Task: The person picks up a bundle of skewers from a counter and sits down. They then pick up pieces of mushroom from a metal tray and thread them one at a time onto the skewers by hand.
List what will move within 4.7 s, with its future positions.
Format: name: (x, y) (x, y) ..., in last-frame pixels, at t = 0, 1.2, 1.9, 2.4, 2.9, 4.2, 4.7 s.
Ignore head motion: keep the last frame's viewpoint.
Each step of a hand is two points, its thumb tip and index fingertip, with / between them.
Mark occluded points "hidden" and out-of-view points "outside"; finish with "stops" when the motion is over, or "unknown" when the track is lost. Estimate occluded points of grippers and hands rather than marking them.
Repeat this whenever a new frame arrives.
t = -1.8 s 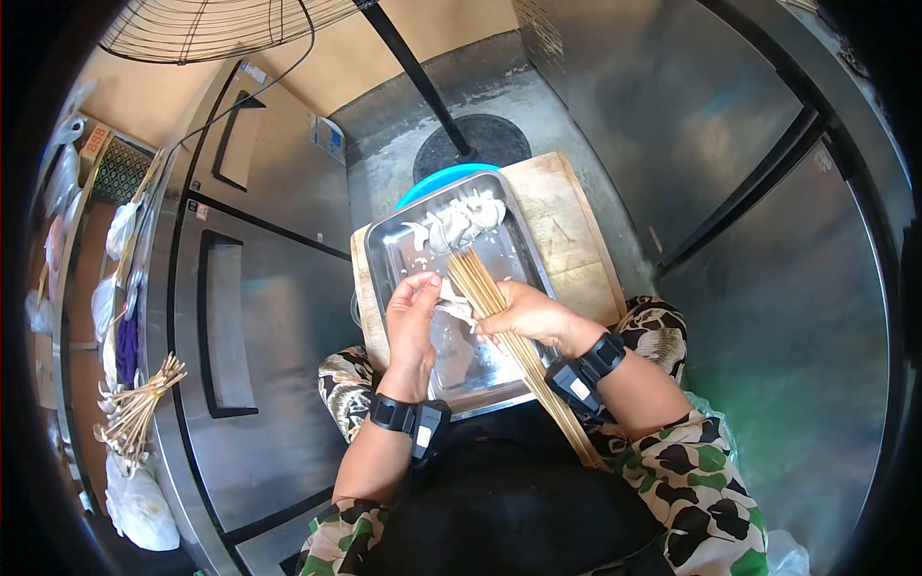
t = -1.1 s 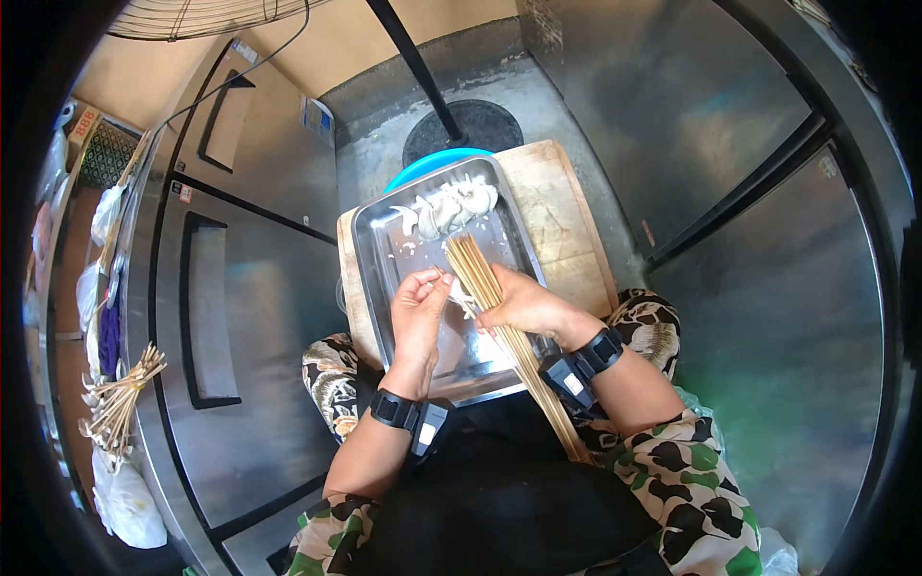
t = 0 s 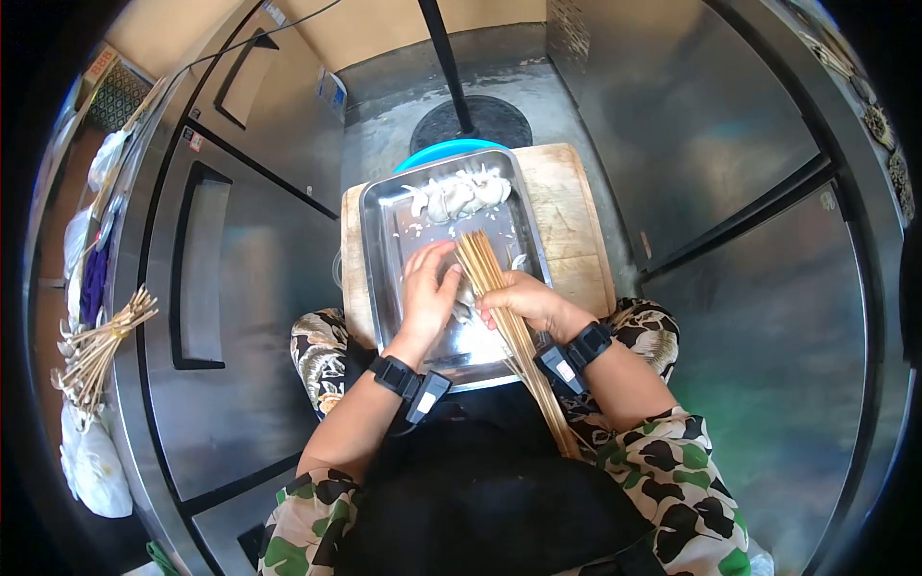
white mushroom piece: (416, 200) (416, 202) (418, 231) (423, 228) (428, 233) (444, 264) (454, 280)
left hand: (454, 269)/(445, 244) (415, 198)/(407, 196) (412, 231)/(408, 216) (421, 229)/(412, 214) (418, 228)/(412, 218) (432, 250)/(427, 252) (442, 266)/(436, 266)

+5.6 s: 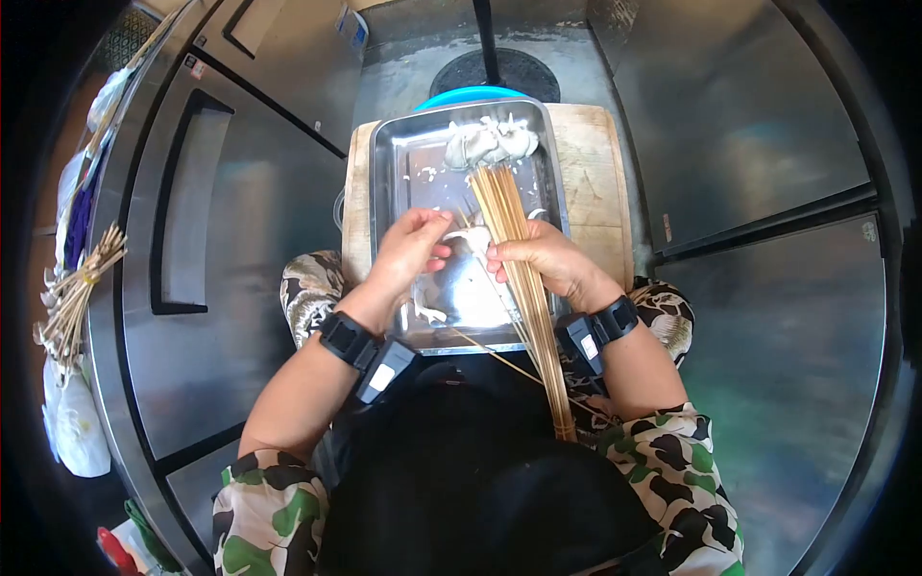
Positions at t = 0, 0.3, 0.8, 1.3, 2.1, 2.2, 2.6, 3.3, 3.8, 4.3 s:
bundle of bamboo skewers: (530, 295) (530, 298) (536, 296) (533, 296) (533, 292) (532, 292) (537, 294) (568, 291) (557, 297) (556, 301)
single skewer with mushroom: (501, 359) (507, 363) (524, 333) (519, 325) (519, 315) (518, 314) hidden hidden hidden hidden
left hand: (454, 222)/(450, 227) (447, 326)/(450, 320) (479, 285)/(480, 281) (485, 286)/(497, 292) (500, 274)/(509, 274) (504, 277)/(517, 275) (522, 292)/(545, 284) (533, 297)/(548, 288) (530, 302)/(536, 280) (529, 297)/(533, 285)
right hand: (493, 252)/(491, 248) (492, 253)/(494, 249) (500, 247)/(503, 245) (498, 244)/(497, 242) (499, 239)/(500, 237) (497, 240)/(498, 239) (501, 237)/(502, 236) (553, 225)/(548, 224) (530, 241)/(530, 231) (527, 248)/(531, 236)

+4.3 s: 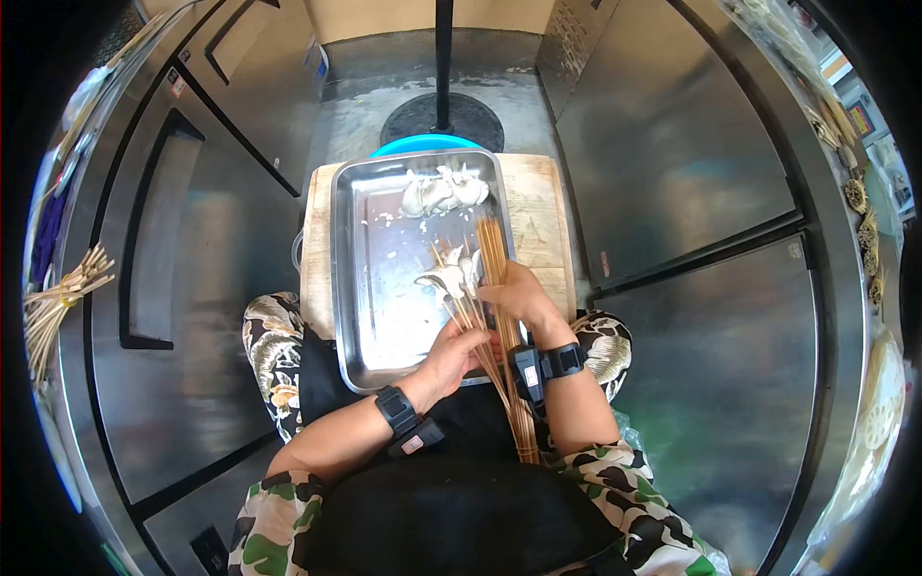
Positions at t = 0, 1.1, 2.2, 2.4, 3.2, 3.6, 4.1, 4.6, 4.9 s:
left hand: (486, 334)/(488, 323) (478, 328)/(480, 325) (484, 326)/(490, 317) (488, 324)/(495, 317) (493, 322)/(508, 318) (486, 321)/(500, 315) (478, 332)/(477, 337) (479, 316)/(478, 324) (483, 314)/(483, 313)

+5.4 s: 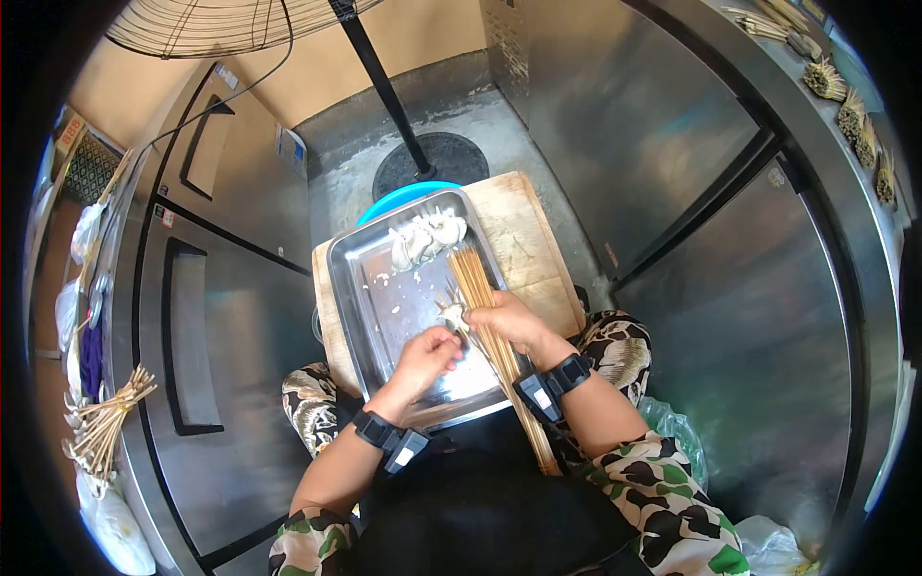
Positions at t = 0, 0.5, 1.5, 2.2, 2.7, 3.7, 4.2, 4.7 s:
white mushroom piece: (399, 252) (399, 252) (400, 248) (400, 290) (402, 301) (422, 258) (417, 252) (417, 251)
left hand: (455, 337)/(458, 342) (452, 274)/(453, 282) (392, 250)/(389, 240) (380, 292)/(375, 270) (390, 302)/(395, 293) (422, 257)/(399, 239) (418, 251)/(386, 235) (414, 246)/(403, 229)

